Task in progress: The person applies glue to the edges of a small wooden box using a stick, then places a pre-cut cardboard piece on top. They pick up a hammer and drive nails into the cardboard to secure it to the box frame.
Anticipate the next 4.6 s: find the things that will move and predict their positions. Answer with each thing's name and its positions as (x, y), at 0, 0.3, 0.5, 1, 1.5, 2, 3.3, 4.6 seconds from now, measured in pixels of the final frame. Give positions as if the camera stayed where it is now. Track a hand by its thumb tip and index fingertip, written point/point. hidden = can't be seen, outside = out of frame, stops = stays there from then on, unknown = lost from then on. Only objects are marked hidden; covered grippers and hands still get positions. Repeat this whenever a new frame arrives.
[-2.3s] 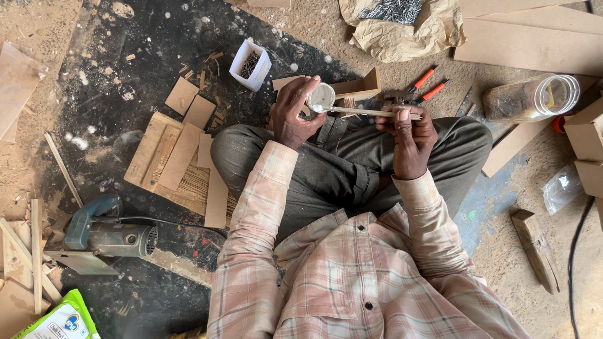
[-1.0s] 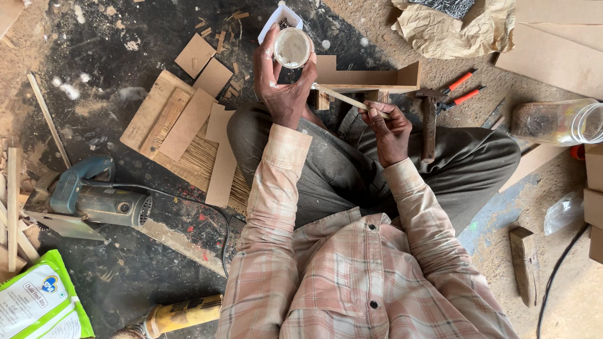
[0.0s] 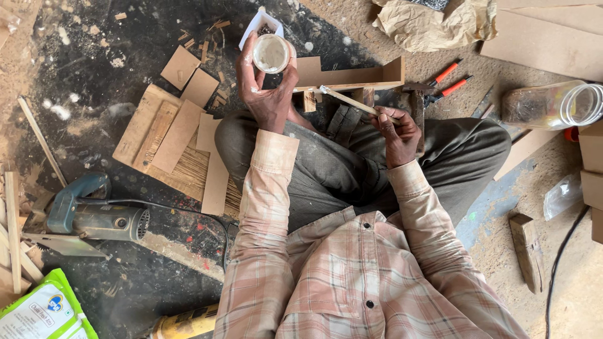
flat wooden glue stick: (353, 102) (364, 103) (367, 102) (383, 105) (398, 105) (410, 105) (421, 84) (417, 98)
right hand: (384, 117)/(383, 111) (394, 119)/(394, 113) (397, 120)/(397, 114) (411, 126)/(412, 120) (426, 127)/(425, 121) (434, 129)/(436, 121) (442, 106)/(444, 99) (432, 129)/(434, 121)

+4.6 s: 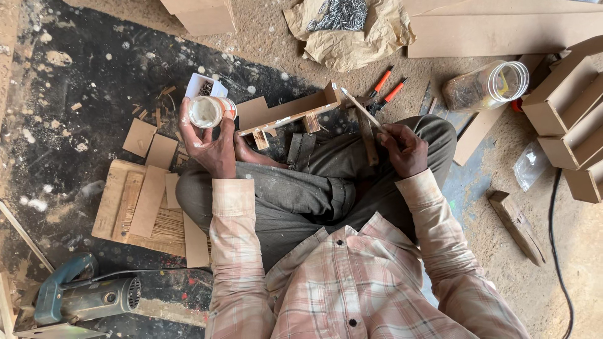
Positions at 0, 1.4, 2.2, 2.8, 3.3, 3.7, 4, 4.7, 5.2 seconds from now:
small white glue jar: (209, 111) (209, 110) (211, 110) (211, 110) (211, 109) (239, 111) (266, 115) (273, 120) (276, 121)
flat wooden glue stick: (363, 110) (361, 109) (330, 125) (328, 128) (332, 129) (335, 127) (305, 124) stops
left hand: (227, 119)/(186, 99) (227, 119)/(186, 98) (228, 118)/(190, 98) (228, 117)/(188, 98) (230, 117)/(189, 98) (252, 117)/(218, 98) (271, 121)/(252, 103) (277, 128)/(260, 107) (283, 127)/(263, 107)
right hand: (385, 134)/(385, 126) (389, 132)/(379, 115) (362, 149)/(353, 133) (359, 155)/(348, 135) (365, 160)/(355, 142) (370, 156)/(361, 136) (355, 147)/(334, 125) (287, 161)/(289, 128) (287, 163)/(281, 134)

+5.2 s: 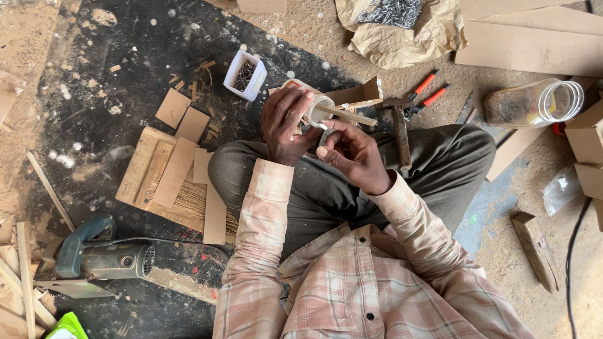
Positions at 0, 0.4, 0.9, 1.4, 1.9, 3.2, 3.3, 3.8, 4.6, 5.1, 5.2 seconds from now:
small white glue jar: (318, 109) (306, 104) (304, 103) (303, 102) stops
flat wooden glue stick: (347, 115) (329, 105) (326, 103) (324, 103) (324, 102) (323, 99) stops
left hand: (322, 117)/(308, 94) (310, 109)/(296, 88) (310, 111)/(294, 86) (309, 113)/(294, 87) (310, 112)/(293, 86) stops
right hand: (322, 154)/(321, 123) (355, 134)/(381, 101) (348, 135)/(381, 100) (352, 136)/(386, 100) (367, 137)/(387, 99) (389, 114)/(381, 84) (392, 111)/(383, 81) (393, 114)/(379, 98) (362, 146)/(376, 99) (347, 154)/(360, 110) (348, 149)/(371, 103)

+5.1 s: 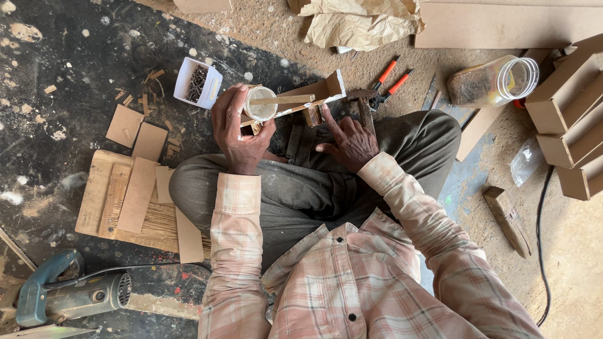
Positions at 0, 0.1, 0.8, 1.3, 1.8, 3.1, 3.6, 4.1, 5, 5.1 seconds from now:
small white glue jar: (260, 103) (260, 102) (261, 102) (260, 102) (260, 101) (260, 100) (261, 98) (262, 98) (249, 96) (248, 95)
flat wooden glue stick: (283, 100) (283, 99) (283, 99) (283, 99) (283, 97) (284, 95) (284, 94) (285, 93) (270, 89) (268, 88)
left hand: (270, 114)/(245, 89) (270, 114)/(245, 89) (270, 111)/(245, 87) (270, 113)/(245, 87) (271, 111)/(243, 85) (271, 111)/(243, 85) (271, 111)/(243, 83) (272, 111)/(244, 83) (265, 108)/(229, 82) (263, 105)/(226, 82)
right hand: (318, 151)/(325, 106) (319, 146)/(336, 97) (309, 144)/(324, 97) (321, 124)/(340, 85) (312, 134)/(319, 99) (290, 164)/(303, 108) (298, 140)/(313, 98) (293, 145)/(299, 105) (274, 155)/(286, 107) (272, 153)/(286, 108)

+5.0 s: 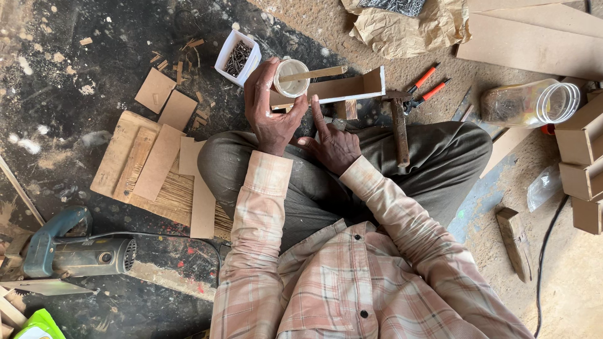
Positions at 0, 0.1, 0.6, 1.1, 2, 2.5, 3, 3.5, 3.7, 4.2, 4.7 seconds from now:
small white glue jar: (291, 78) (291, 78) (284, 76) (279, 75) (267, 75) stops
flat wooden glue stick: (314, 74) (312, 73) (305, 71) (297, 69) (284, 69) stops
left hand: (303, 94)/(277, 61) (302, 90)/(273, 60) (299, 90)/(267, 60) (294, 90)/(261, 60) (284, 87)/(247, 60) stops
right hand: (298, 143)/(318, 97) (296, 141)/(317, 98) (296, 140)/(316, 99) (290, 146)/(303, 105) (284, 143)/(291, 123) (285, 137)/(290, 110) (304, 129)/(329, 81) (312, 137)/(326, 90) (304, 141)/(320, 88) (280, 143)/(285, 120) (281, 141)/(286, 116)

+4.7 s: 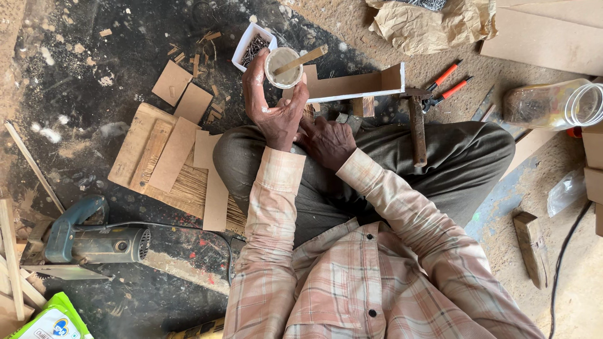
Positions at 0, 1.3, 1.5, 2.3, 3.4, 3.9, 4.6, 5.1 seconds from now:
small white glue jar: (284, 68) (285, 67) (284, 67) (301, 74) (307, 22) (305, 30) (311, 36) (311, 36)
flat wooden glue stick: (301, 59) (303, 59) (301, 59) (337, 69) (330, 10) (324, 14) stops
left hand: (300, 78)/(263, 51) (299, 79)/(266, 52) (299, 78)/(264, 51) (313, 85)/(286, 60) (318, 29)/(299, 3) (311, 50)/outside (296, 122)/(286, 107) (276, 178)/(266, 174)
right hand: (295, 136)/(300, 111) (353, 124)/(382, 85) (325, 120)/(350, 81) (308, 128)/(322, 71) (411, 127)/(442, 98) (395, 126)/(434, 87) (396, 110)/(445, 72) (430, 119)/(491, 91)

